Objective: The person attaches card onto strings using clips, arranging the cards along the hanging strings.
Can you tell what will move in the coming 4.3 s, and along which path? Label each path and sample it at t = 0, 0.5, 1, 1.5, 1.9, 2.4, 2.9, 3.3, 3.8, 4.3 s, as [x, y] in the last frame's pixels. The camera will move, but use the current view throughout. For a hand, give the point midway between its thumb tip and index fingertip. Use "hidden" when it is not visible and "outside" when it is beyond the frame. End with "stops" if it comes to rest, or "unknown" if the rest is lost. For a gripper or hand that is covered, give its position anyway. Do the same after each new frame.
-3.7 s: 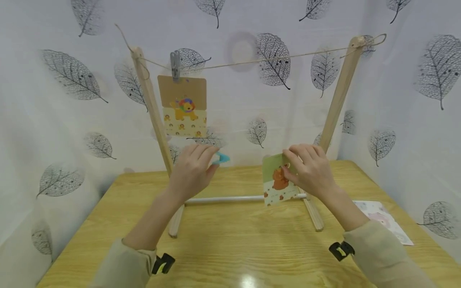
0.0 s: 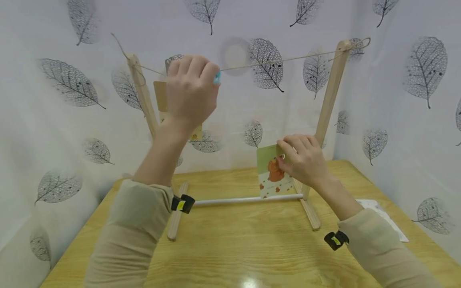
green bear card: [276, 170] [277, 170] [277, 170] [276, 168] [271, 159] [265, 145] [261, 139] [256, 130] [250, 122] [243, 112]
right hand: [280, 149] [280, 149] [279, 148] [279, 146] [277, 137] [272, 123] [268, 116] [264, 106] [256, 98] [249, 88]

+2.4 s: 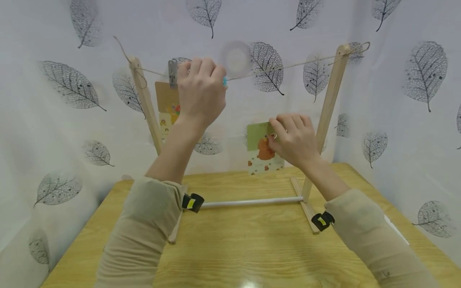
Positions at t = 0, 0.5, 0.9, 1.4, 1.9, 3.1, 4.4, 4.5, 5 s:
green bear card: [266, 147] [262, 141] [257, 132] [251, 125] [244, 115] [240, 106] [237, 104] [237, 104] [232, 95]
right hand: [272, 126] [268, 118] [264, 109] [257, 100] [249, 91] [241, 83] stops

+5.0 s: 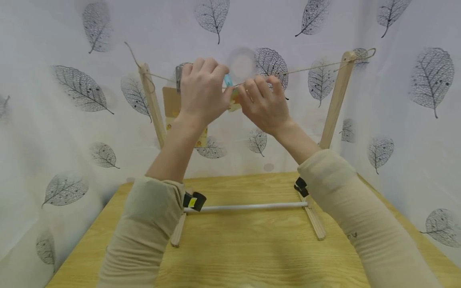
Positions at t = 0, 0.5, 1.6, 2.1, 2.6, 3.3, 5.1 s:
green bear card: [238, 99] [238, 123] [237, 119] stops
blue clothespin: hidden hidden [135, 263] [135, 263] [135, 263] [135, 263] [148, 256]
left hand: [226, 77] [220, 80] [194, 142] [178, 164] [166, 192] [150, 226] [140, 256]
right hand: [244, 88] [240, 99] [269, 142] [280, 162] [293, 179] [308, 189] [359, 189]

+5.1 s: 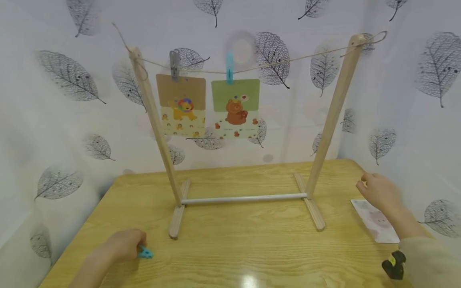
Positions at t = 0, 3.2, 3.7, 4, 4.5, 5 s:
blue clothespin: [145, 253] [160, 226] [163, 226] [163, 220] [174, 218] [179, 216]
pink and white card: [377, 221] hidden hidden hidden [379, 215] [372, 207]
left hand: [138, 250] [158, 226] [160, 224] [159, 220] [169, 218] [175, 215]

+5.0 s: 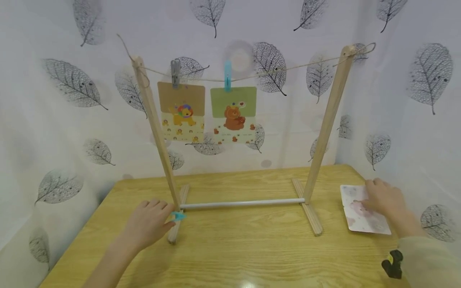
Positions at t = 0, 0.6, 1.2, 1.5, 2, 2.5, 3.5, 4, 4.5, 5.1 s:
blue clothespin: [178, 217] [186, 212] [194, 206] [201, 201] [207, 197] [211, 193] [226, 185] [229, 173] [236, 161] [247, 148]
pink and white card: [364, 209] [355, 199] [350, 196] [350, 195] [350, 192] [348, 191] [333, 192] [327, 189] [321, 183] [316, 174]
left hand: [174, 219] [184, 212] [193, 205] [199, 201] [207, 196] [210, 194] [226, 184] [228, 174] [235, 161] [246, 146]
right hand: [367, 195] [360, 185] [357, 182] [358, 180] [358, 176] [355, 174] [337, 172] [331, 169] [327, 161] [324, 153]

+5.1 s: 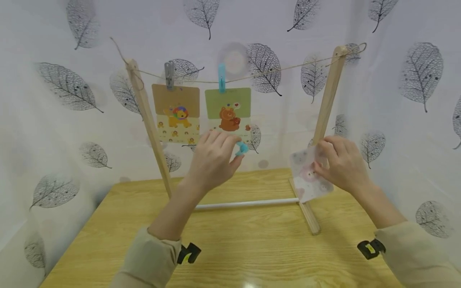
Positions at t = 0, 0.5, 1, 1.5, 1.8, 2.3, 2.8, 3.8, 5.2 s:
blue clothespin: [242, 149] [256, 139] [265, 131] [277, 122] [279, 116] [277, 100] [279, 81] [282, 73] [282, 75]
pink and white card: [311, 174] [309, 169] [307, 165] [306, 161] [306, 154] [306, 148] [306, 147] [307, 149] [304, 143]
left hand: [240, 147] [256, 133] [263, 120] [273, 110] [272, 104] [273, 91] [278, 76] [282, 70] [283, 72]
right hand: [319, 152] [317, 148] [316, 143] [316, 138] [317, 134] [319, 128] [317, 128] [317, 129] [316, 123]

